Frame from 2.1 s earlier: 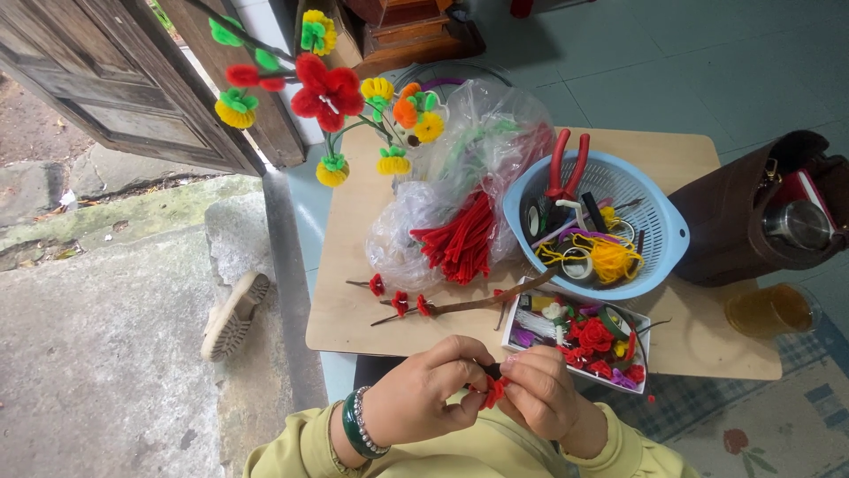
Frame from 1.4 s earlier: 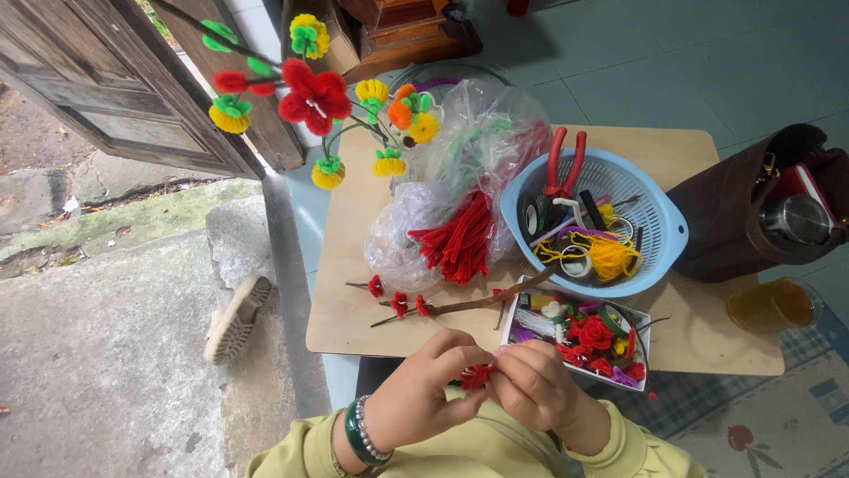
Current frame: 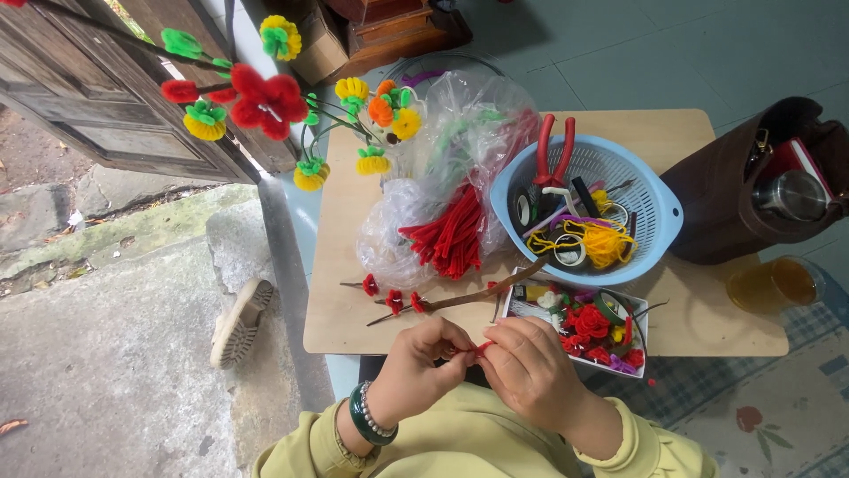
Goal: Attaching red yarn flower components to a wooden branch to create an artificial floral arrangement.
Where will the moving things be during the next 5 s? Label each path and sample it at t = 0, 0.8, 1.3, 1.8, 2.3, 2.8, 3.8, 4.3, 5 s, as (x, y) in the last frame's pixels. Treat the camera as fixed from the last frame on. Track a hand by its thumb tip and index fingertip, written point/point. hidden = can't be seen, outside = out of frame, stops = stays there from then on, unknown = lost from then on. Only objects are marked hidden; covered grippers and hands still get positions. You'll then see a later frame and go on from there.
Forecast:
small red pipe-cleaner flower with white stamens: (478, 352) (477, 344) (470, 346) (492, 372) (476, 360) (472, 342) (466, 339) (468, 354) (462, 351)
left hand: (471, 357)/(466, 353) (472, 346)/(468, 344) (472, 343)/(460, 341) (468, 357)/(472, 357) (477, 346)/(466, 343) (470, 344)/(468, 344) (462, 341)/(456, 336) (467, 358)/(468, 352) (465, 357)/(466, 350)
right hand: (482, 356)/(485, 349) (485, 346)/(488, 348) (484, 340)/(481, 339) (485, 351)/(495, 369) (491, 359)/(478, 343) (481, 335)/(496, 354) (475, 372)/(494, 302) (477, 357)/(485, 376) (473, 354)/(482, 369)

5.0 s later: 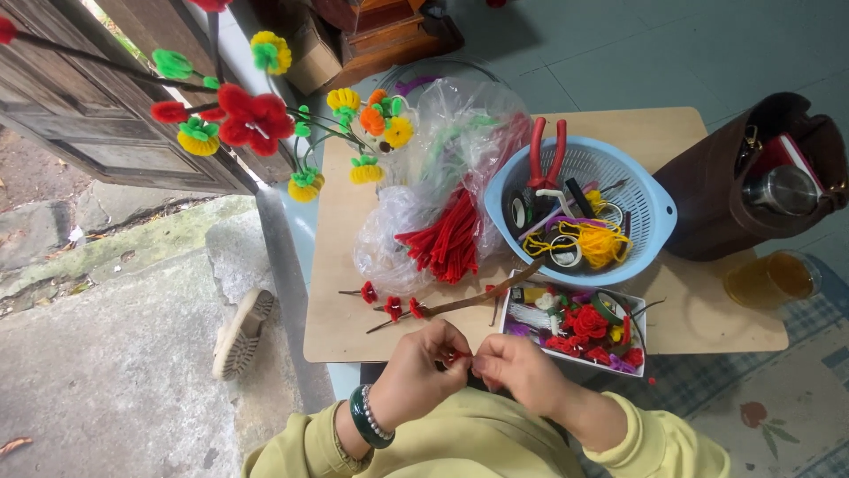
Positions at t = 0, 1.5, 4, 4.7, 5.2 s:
small red pipe-cleaner flower with white stamens: (460, 357) (462, 360) hidden hidden (499, 309)
right hand: (472, 360)/(482, 374) (487, 355)/(495, 384) (480, 381)/(474, 380) (465, 369)/(464, 367) (521, 340)/(506, 339)

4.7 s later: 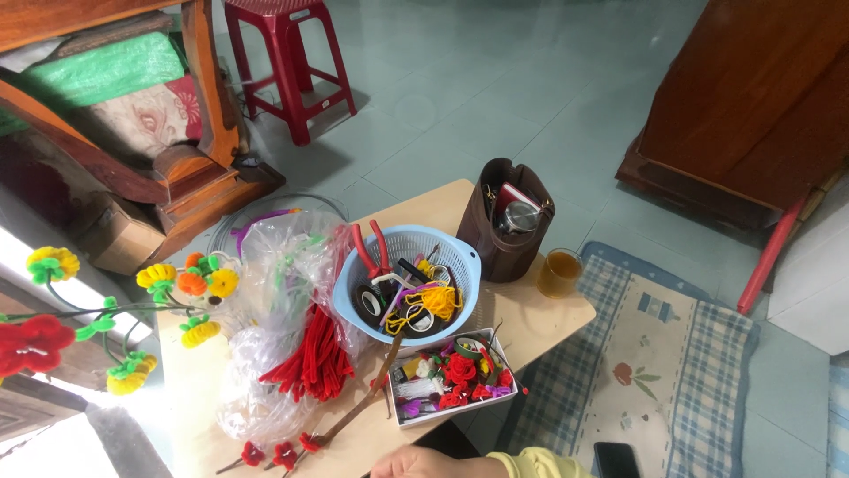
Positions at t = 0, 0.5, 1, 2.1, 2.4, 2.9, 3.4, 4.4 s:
small red pipe-cleaner flower with white stamens: hidden (372, 402) (369, 419) (364, 447) (370, 450) (373, 446) (367, 462) (371, 467)
right hand: outside/(376, 477) (400, 420)/(390, 426) (376, 441)/(365, 435) (378, 447)/(372, 433) (383, 442)/(378, 433) (382, 436)/(380, 436) (372, 438)/(379, 458) (373, 445)/(384, 462)

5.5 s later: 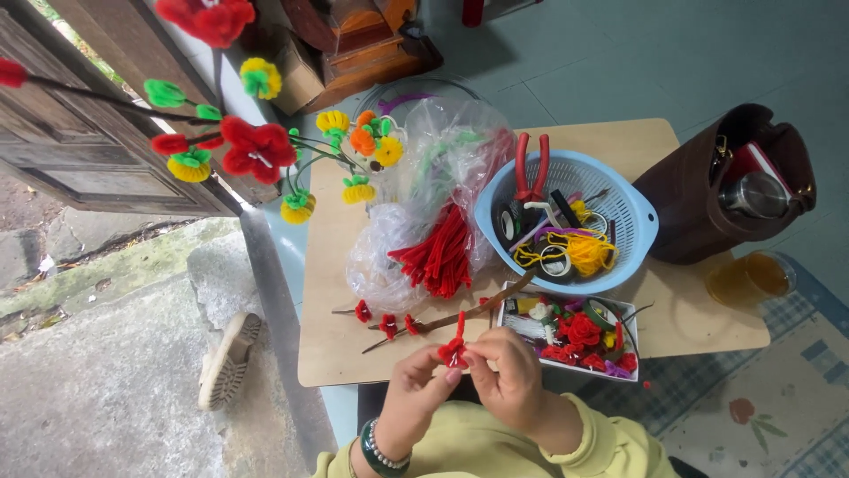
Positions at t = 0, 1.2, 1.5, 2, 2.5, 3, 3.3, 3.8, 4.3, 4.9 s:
small red pipe-cleaner flower with white stamens: (452, 353) (458, 348) (463, 359) (466, 351) (465, 342) (469, 348) (472, 344) (466, 349) (468, 352) (461, 343)
left hand: (455, 366)/(460, 358) (458, 359)/(462, 341) (459, 356)/(468, 354) (462, 352)/(461, 346) (459, 349)/(456, 341) (461, 356)/(469, 344) (466, 363)/(470, 341) (463, 363)/(467, 350) (463, 358)/(473, 347) (457, 351)/(455, 346)
right hand: (471, 359)/(472, 349) (470, 342)/(469, 347) (467, 346)/(463, 349) (475, 344)/(469, 341) (469, 352)/(465, 332) (474, 348)/(467, 344) (475, 348)/(468, 333) (470, 356)/(465, 340) (473, 353)/(471, 338) (475, 367)/(479, 354)

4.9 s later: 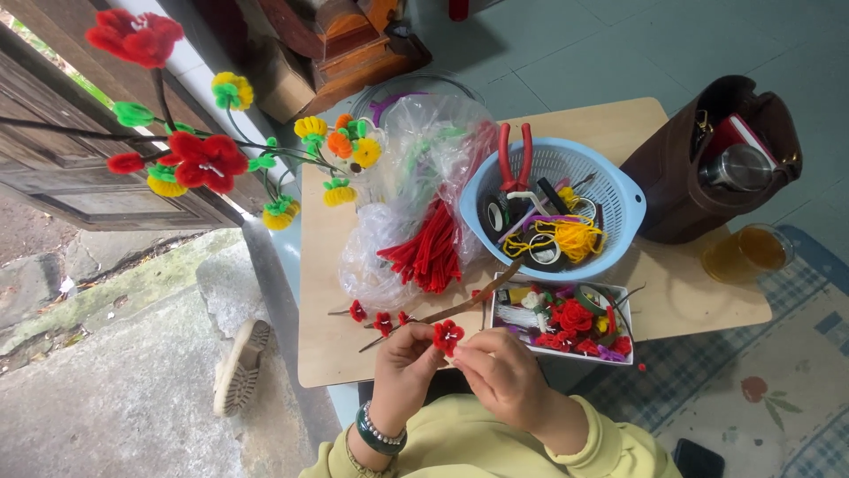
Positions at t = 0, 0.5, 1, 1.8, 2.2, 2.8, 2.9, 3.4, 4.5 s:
small red pipe-cleaner flower with white stamens: (447, 337) (454, 341) (458, 359) (449, 349) (447, 355) (452, 369) (454, 373) (459, 350) (459, 356)
left hand: (445, 345)/(443, 341) (449, 356)/(436, 336) (453, 360)/(447, 354) (446, 363)/(446, 361) (451, 367)/(437, 347) (447, 363)/(450, 356) (445, 363)/(451, 359) (451, 362)/(456, 342) (442, 351)/(458, 333)
right hand: (461, 360)/(461, 347) (464, 355)/(462, 349) (468, 350)/(460, 345) (463, 360)/(457, 361) (465, 358)/(461, 357) (474, 370)/(466, 367) (468, 371)/(462, 375) (468, 356)/(463, 345) (465, 347)/(475, 364)

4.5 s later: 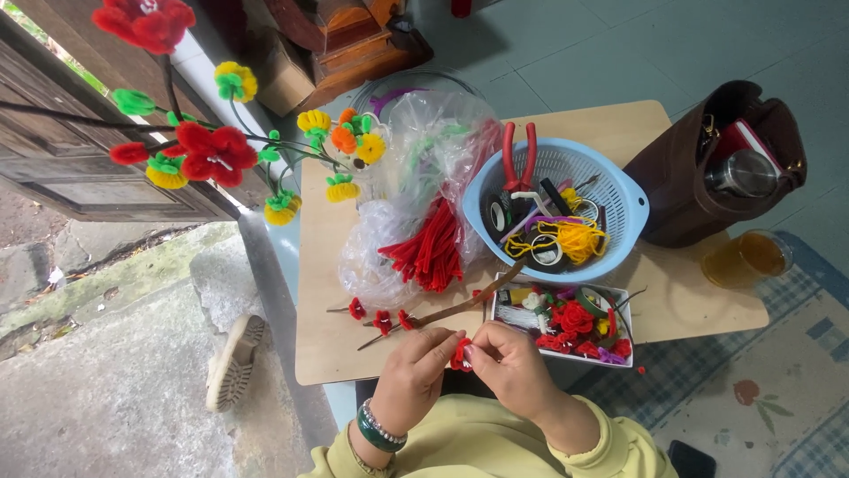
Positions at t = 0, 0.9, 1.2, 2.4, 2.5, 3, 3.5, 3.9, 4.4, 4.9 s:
small red pipe-cleaner flower with white stamens: (462, 356) (461, 370) (458, 352) (462, 351) (463, 352) (459, 352) (459, 352) (460, 346) (467, 336) (467, 339)
left hand: (445, 350)/(462, 333) (446, 358)/(462, 356) (449, 356)/(457, 341) (457, 359)/(455, 359) (459, 359)/(456, 359) (458, 357)/(456, 355) (458, 355)/(449, 341) (449, 343)/(445, 338) (457, 351)/(453, 325) (458, 354)/(460, 326)
right hand: (468, 347)/(478, 364) (466, 348)/(473, 361) (471, 342)/(472, 348) (471, 356)/(466, 333) (471, 356)/(467, 337) (468, 348)/(460, 344) (473, 344)/(465, 342) (472, 342)/(464, 328) (476, 332)/(473, 328) (474, 332)/(476, 332)

